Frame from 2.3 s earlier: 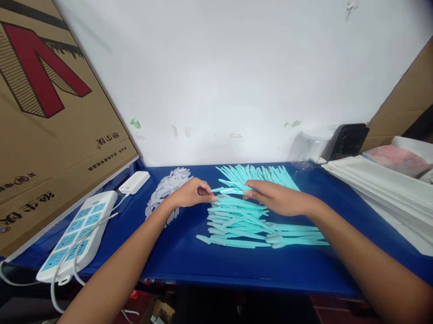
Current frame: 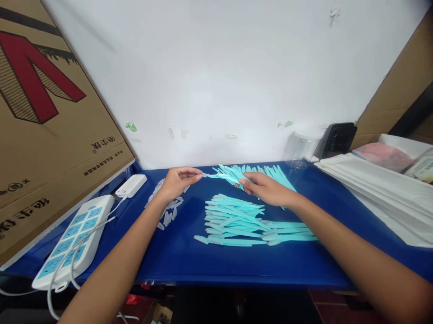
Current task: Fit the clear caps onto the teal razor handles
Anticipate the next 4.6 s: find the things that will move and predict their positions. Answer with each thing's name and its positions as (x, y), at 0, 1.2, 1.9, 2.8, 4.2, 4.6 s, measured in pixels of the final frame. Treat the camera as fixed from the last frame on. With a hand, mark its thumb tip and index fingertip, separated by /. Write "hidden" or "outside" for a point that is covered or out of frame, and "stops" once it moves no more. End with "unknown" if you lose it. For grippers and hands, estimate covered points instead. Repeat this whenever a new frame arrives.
clear razor cap: hidden (184, 179) (193, 182) (213, 180) hidden hidden
left hand: (203, 177)/(202, 174) (193, 182)/(188, 180) (200, 185)/(199, 183) (213, 183)/(210, 182) (187, 184)/(185, 186) (187, 182)/(188, 183)

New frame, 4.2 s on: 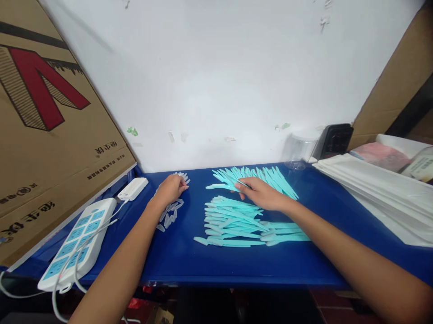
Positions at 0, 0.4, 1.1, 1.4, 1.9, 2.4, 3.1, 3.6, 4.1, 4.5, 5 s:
bunch of teal razor handles: (230, 184) (230, 185) (231, 184) (231, 184) (230, 185) (230, 187) (229, 192) stops
clear razor cap: hidden hidden hidden hidden (201, 181) (205, 180) (211, 184) (210, 184) hidden hidden hidden
clear razor cap: hidden hidden hidden hidden hidden hidden hidden hidden hidden (188, 183) (206, 178)
left hand: (187, 187)/(185, 188) (187, 185)/(188, 186) (193, 185)/(191, 188) (194, 183)/(196, 181) (202, 176)/(201, 177) (204, 178)/(203, 179) (209, 181)/(208, 183) (208, 179)/(209, 184) (185, 185)/(183, 186) (189, 184)/(189, 185) (206, 180)/(207, 181)

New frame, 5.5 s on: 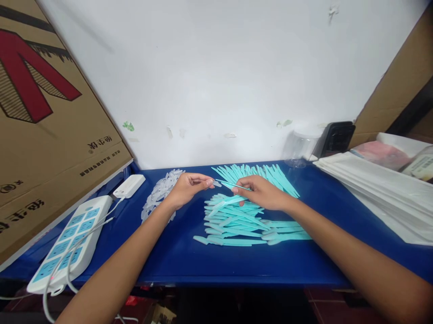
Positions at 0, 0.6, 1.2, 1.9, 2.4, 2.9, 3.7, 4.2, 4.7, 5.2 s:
bunch of teal razor handles: (231, 195) (230, 195) (232, 198) (232, 193) (235, 188) (235, 192) (233, 198) (233, 202) (233, 193) (223, 190)
clear razor cap: (216, 184) (218, 183) (223, 188) (226, 186) hidden hidden hidden hidden hidden hidden
clear razor cap: hidden hidden hidden hidden hidden (200, 177) (217, 182) (223, 191) (225, 183) hidden
left hand: (213, 182)/(213, 181) (216, 185)/(217, 182) (220, 188)/(218, 192) (206, 182)/(204, 184) (185, 199)/(181, 197) (203, 176)/(202, 177) (213, 184)/(214, 179) (220, 195)/(221, 190) (209, 171)/(217, 170) (206, 174)/(215, 171)
right hand: (232, 192)/(246, 198) (231, 194)/(244, 200) (232, 189)/(240, 197) (234, 184)/(243, 191) (238, 178)/(245, 186) (236, 181)/(247, 190) (233, 189)/(231, 203) (231, 200)/(235, 212) (232, 181)/(238, 196) (228, 185)/(239, 200)

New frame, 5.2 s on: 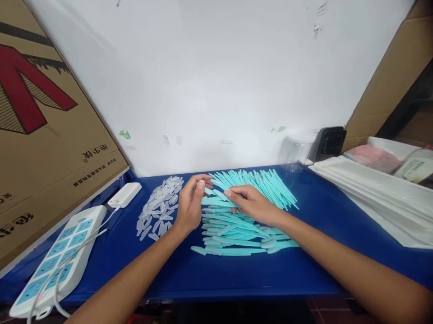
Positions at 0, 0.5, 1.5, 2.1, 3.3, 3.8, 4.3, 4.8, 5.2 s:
bunch of teal razor handles: (221, 199) (222, 201) (226, 204) (227, 209) hidden (281, 219) (281, 222) (286, 222) (286, 222)
left hand: (203, 183)/(212, 179) (217, 189)/(221, 192) (222, 194)/(221, 208) (226, 200)/(227, 200) (214, 194)/(217, 180) (217, 191)/(221, 189) (217, 189)/(221, 190) (215, 189)/(219, 189) (213, 187)/(217, 187)
right hand: (225, 193)/(237, 208) (225, 195)/(227, 208) (221, 209)/(228, 215) (219, 219)/(219, 200) unknown

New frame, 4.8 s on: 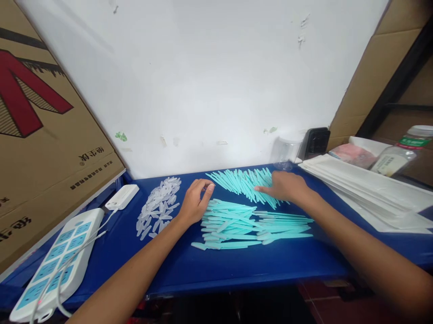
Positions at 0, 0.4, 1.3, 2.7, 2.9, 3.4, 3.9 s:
bunch of teal razor handles: (273, 189) (272, 189) (256, 155) (209, 172) (209, 174) (211, 165) (247, 166)
left hand: (212, 187)/(216, 187) (211, 185)/(214, 186) (207, 183)/(210, 183) (210, 182)/(217, 181) (210, 183)/(216, 185) (204, 179)/(199, 166) (176, 182)/(175, 180)
right hand: (257, 187)/(275, 188) (256, 188)/(272, 184) (255, 168)/(259, 170) (204, 183)/(201, 183) (203, 185)/(200, 185) (202, 170)/(201, 169) (242, 171)/(254, 180)

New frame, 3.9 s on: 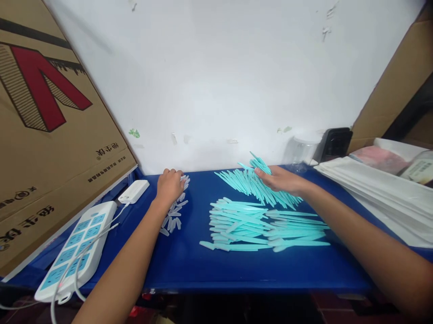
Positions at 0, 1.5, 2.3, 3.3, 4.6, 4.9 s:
bunch of teal razor handles: (260, 167) (260, 175) (261, 174) (257, 182) (253, 190) (251, 186)
clear razor cap: hidden (219, 184) (221, 184) (227, 191) hidden hidden
left hand: (186, 180)/(184, 178) (218, 184)/(218, 184) (219, 184)/(219, 183) (226, 188)/(222, 196) (188, 188)/(188, 189) (196, 183)/(197, 182)
right hand: (254, 171)/(266, 181) (249, 186)/(254, 190) (250, 185)/(259, 192) (246, 193)/(249, 195) (246, 204)/(259, 206) (246, 195)/(255, 197)

